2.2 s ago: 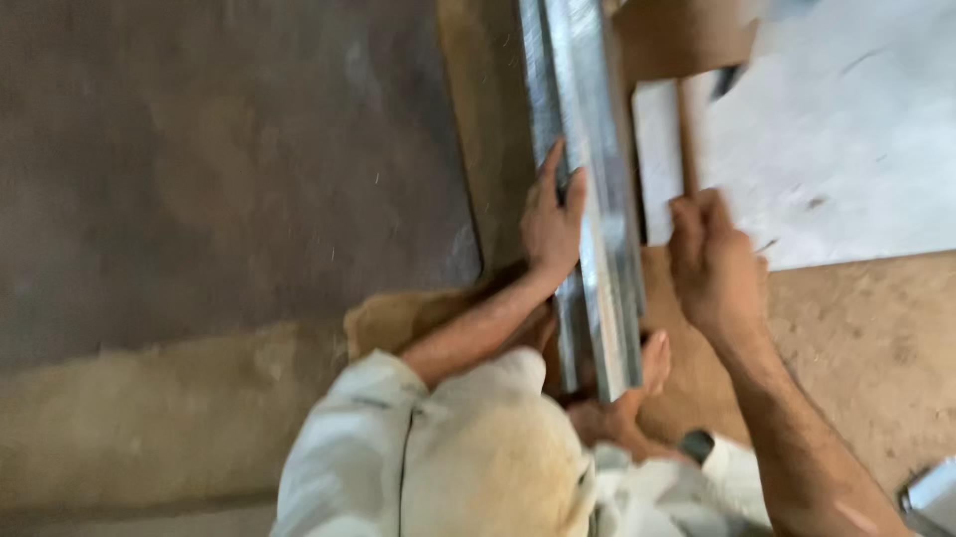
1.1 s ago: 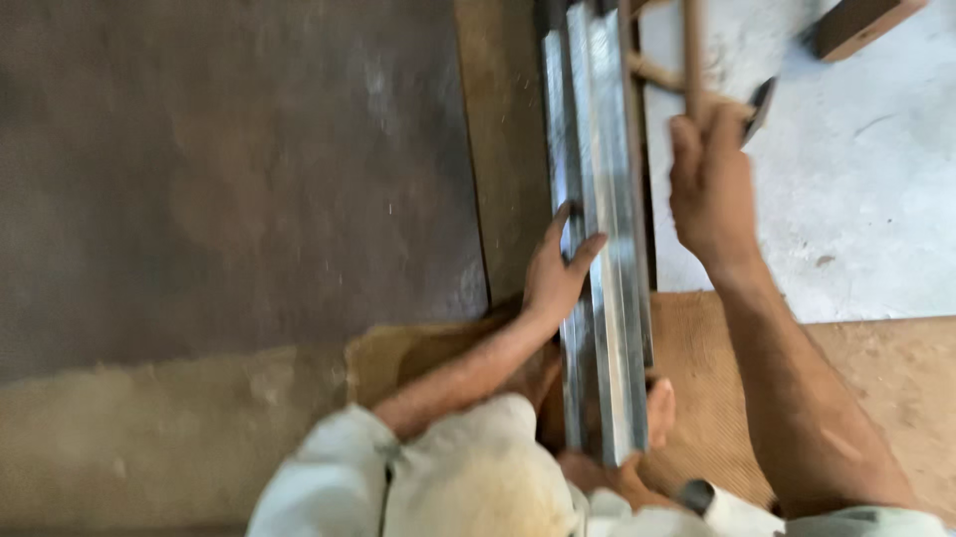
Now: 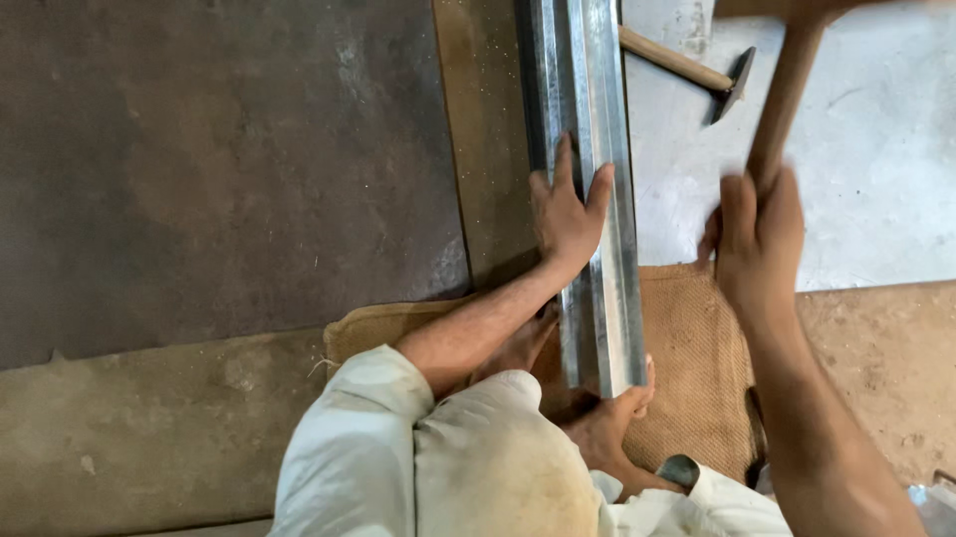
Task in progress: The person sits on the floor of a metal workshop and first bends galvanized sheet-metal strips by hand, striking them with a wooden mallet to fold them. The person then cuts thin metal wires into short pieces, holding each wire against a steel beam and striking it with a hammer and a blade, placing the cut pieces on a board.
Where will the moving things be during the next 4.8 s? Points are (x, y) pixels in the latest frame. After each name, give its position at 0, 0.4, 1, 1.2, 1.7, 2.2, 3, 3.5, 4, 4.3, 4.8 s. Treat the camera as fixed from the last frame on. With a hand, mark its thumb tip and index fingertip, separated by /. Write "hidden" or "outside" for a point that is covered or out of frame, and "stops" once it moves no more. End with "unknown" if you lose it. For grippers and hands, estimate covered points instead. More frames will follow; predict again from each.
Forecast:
folded galvanized sheet-metal strip: (586, 164) (584, 164) (575, 155) (580, 117) (879, 47) outside outside outside outside outside outside
wooden mallet with block head: (792, 67) (705, 23) (718, 262) (729, 311) (741, 340) (741, 340) (741, 340) (741, 340) (741, 340) (725, 315) (904, 392)
left hand: (614, 173)/(562, 135) (608, 177)/(565, 132) (603, 171)/(561, 121) (636, 181)/(594, 113) outside unknown
right hand: (735, 181)/(736, 191) (677, 89)/(687, 98) (707, 328)/(706, 356) (715, 333)/(736, 314) (758, 338)/(786, 221) outside outside outside outside (711, 337)/(742, 331) outside

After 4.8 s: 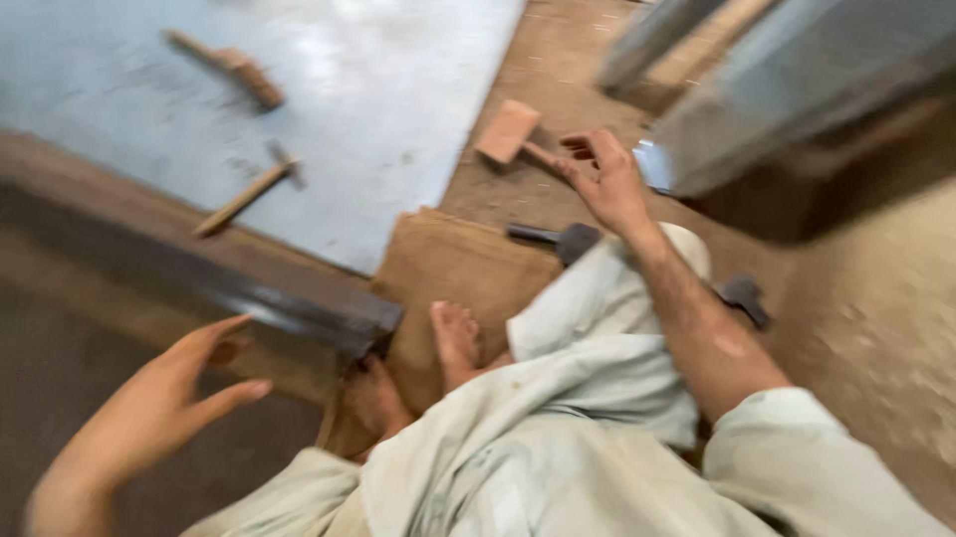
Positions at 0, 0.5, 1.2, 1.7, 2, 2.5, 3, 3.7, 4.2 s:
small dark hammer: hidden hidden hidden (685, 286) (638, 274) (578, 233) (510, 187) hidden hidden
bunch of thin metal wires: hidden hidden (885, 177) (405, 243) (209, 280) (6, 318) (69, 338) outside outside
left hand: (268, 388)/(239, 320) (346, 345)/(314, 328) (660, 288)/(661, 229) (386, 232)/(385, 218) unknown
right hand: (565, 164)/(573, 145) (892, 111)/(897, 105) (837, 208)/(829, 195) (633, 174)/(646, 136) (593, 314)/(604, 299) (474, 230)/(460, 207) (460, 234)/(447, 214) (283, 192)/(268, 197) (318, 220)/(304, 224)

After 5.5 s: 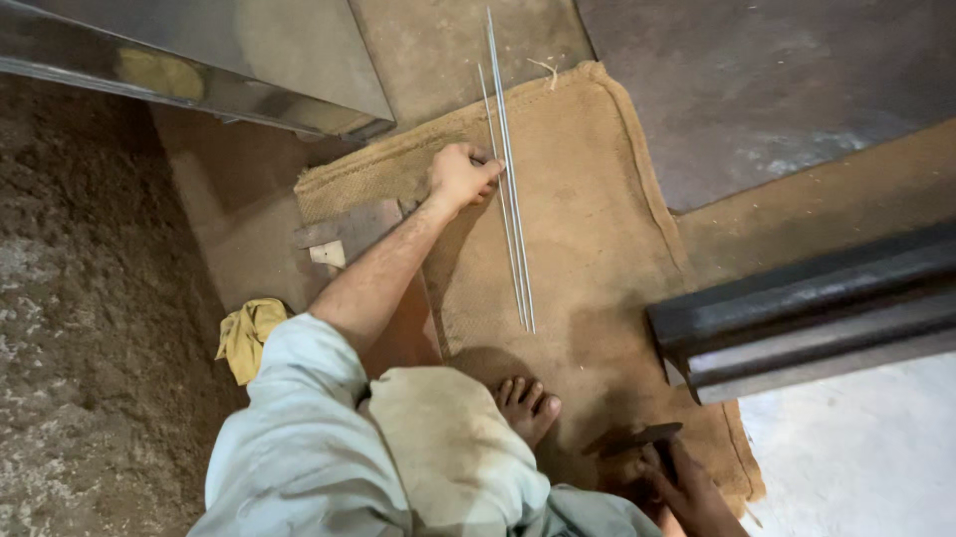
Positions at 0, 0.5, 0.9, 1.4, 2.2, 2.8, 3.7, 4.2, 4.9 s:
cross-peen hammer with light wooden handle: (657, 455) (638, 467) (634, 466) (634, 466) (634, 466) (634, 466) (634, 466) (640, 486) (768, 458)
bunch of thin metal wires: (509, 179) (509, 200) (507, 190) (475, 161) (520, 167) (690, 153) (706, 273) (674, 264) (680, 258)
left hand: (502, 164)/(495, 168) (516, 196)/(484, 178) (518, 193)/(497, 182) (485, 168)/(470, 160) (534, 178)/(518, 160) (687, 232)/(687, 191) (724, 351)/(729, 321) (698, 300)/(690, 281) (704, 286)/(691, 269)
right hand: (644, 469)/(654, 435) (634, 477)/(638, 470) (599, 465)/(597, 446) (687, 497)/(679, 463) (634, 445)/(633, 426) (663, 396)/(659, 372) (711, 448)/(692, 429) (650, 503)/(671, 473) (764, 519)/(757, 530)

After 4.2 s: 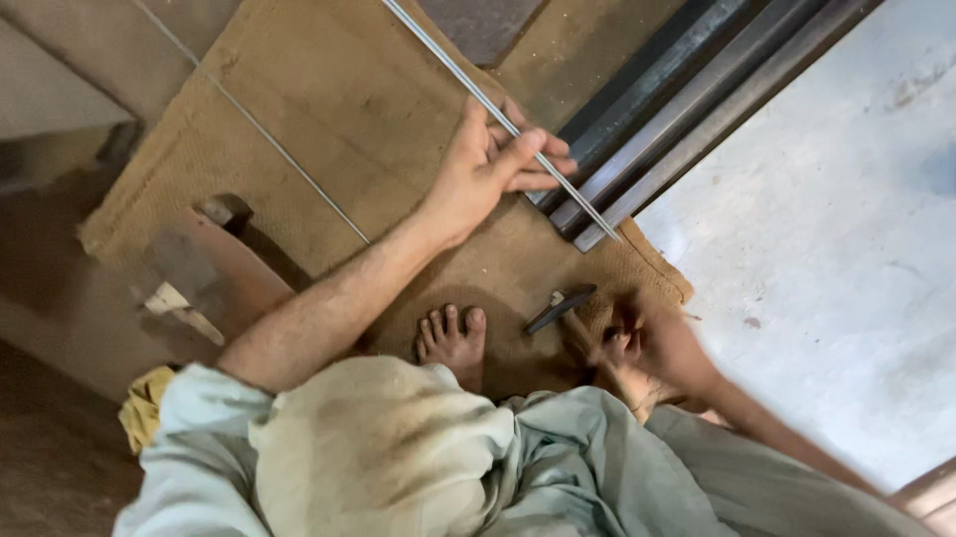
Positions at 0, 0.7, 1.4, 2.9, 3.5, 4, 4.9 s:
cross-peen hammer with light wooden handle: (586, 340) (671, 260) (692, 255) (685, 228) (668, 231) (774, 313) (825, 232)
bunch of thin metal wires: (493, 112) (500, 102) (505, 99) (515, 81) (497, 73) (514, 89) (424, 82)
left hand: (533, 139)/(520, 122) (536, 120)/(519, 108) (538, 123)/(520, 109) (551, 122)/(536, 100) (559, 124)/(540, 101) (567, 138)/(549, 116) (486, 82)/(478, 78)
right hand: (603, 349)/(611, 313) (689, 314)/(692, 325) (706, 316)/(715, 325) (710, 295)/(725, 302) (703, 302)/(722, 301) (706, 310)/(712, 309) (682, 288)/(689, 274)

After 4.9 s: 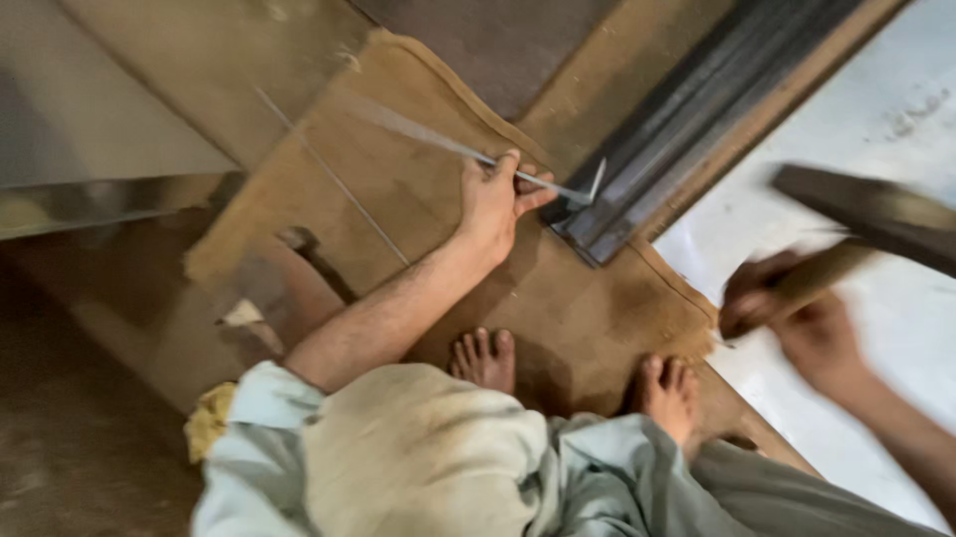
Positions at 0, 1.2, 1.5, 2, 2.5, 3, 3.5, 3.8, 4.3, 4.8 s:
cross-peen hammer with light wooden handle: (829, 261) (632, 353) (632, 353) (632, 353) (632, 353) (632, 353) (629, 337) (714, 313) (764, 295) (672, 274)
bunch of thin metal wires: (466, 152) (598, 72) (598, 139) (609, 54) (570, 87) (560, 93) (470, 122) (473, 119) (499, 133) (500, 125)
left hand: (516, 150)/(511, 148) (539, 193)/(541, 181) (501, 135)/(498, 135) (634, 108)/(642, 88) (607, 97)/(619, 27) (613, 163)/(609, 143) (539, 167)/(531, 163) (545, 168)/(534, 159) (550, 166)/(537, 159) (556, 168)/(540, 159)
right hand: (707, 328)/(715, 316) (731, 270)/(712, 221) (755, 163)/(740, 129) (621, 221)/(593, 211) (624, 248)/(594, 230) (629, 261)/(605, 257) (655, 382)/(657, 356) (708, 363)/(729, 342) (740, 337)/(750, 336) (715, 324)/(738, 320)

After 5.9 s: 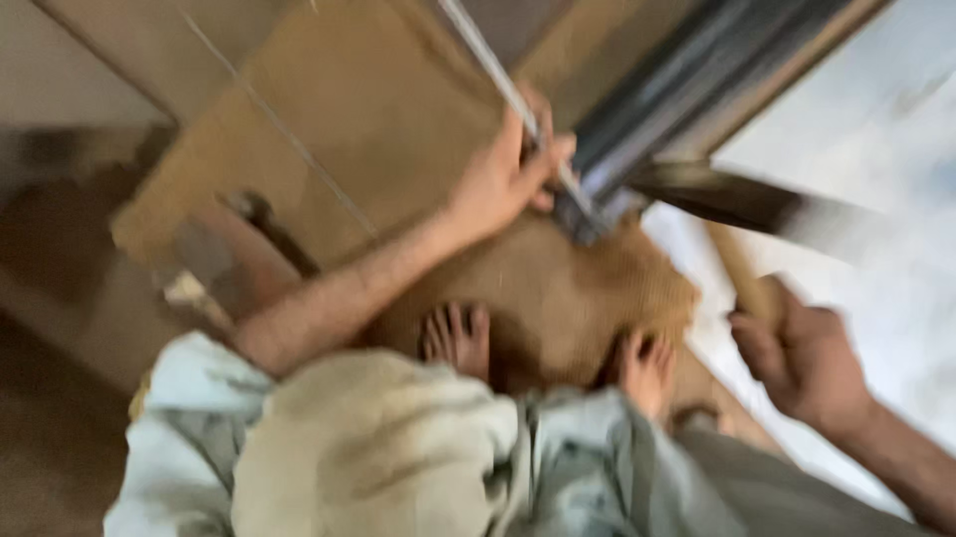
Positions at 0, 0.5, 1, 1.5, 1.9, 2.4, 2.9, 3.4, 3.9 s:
cross-peen hammer with light wooden handle: (732, 246) (660, 253) (749, 291) (662, 255) (786, 217) (682, 171) (656, 189) (701, 263) (678, 239)
bunch of thin metal wires: (505, 87) (497, 74) (517, 88) (496, 57) (427, 99) (388, 50) (512, 71) (583, 187) (580, 186)
thin metal wire with bent ends: hidden hidden hidden hidden hidden (357, 60) (390, 84) stops
left hand: (563, 148)/(543, 98) (566, 152)/(547, 135) (580, 151)/(564, 136) (577, 154)/(559, 140) (491, 113)/(483, 118) (432, 137)/(420, 123) (587, 165)/(575, 147) (563, 137)/(549, 132) (566, 139)/(549, 135)
right hand: (722, 311)/(728, 315) (704, 312)/(727, 304) (714, 324)/(727, 300) (684, 311)/(714, 293) (728, 268)/(723, 272) (633, 247)/(644, 242) (619, 263)/(628, 247) (703, 305)/(703, 304) (694, 272)/(694, 256)

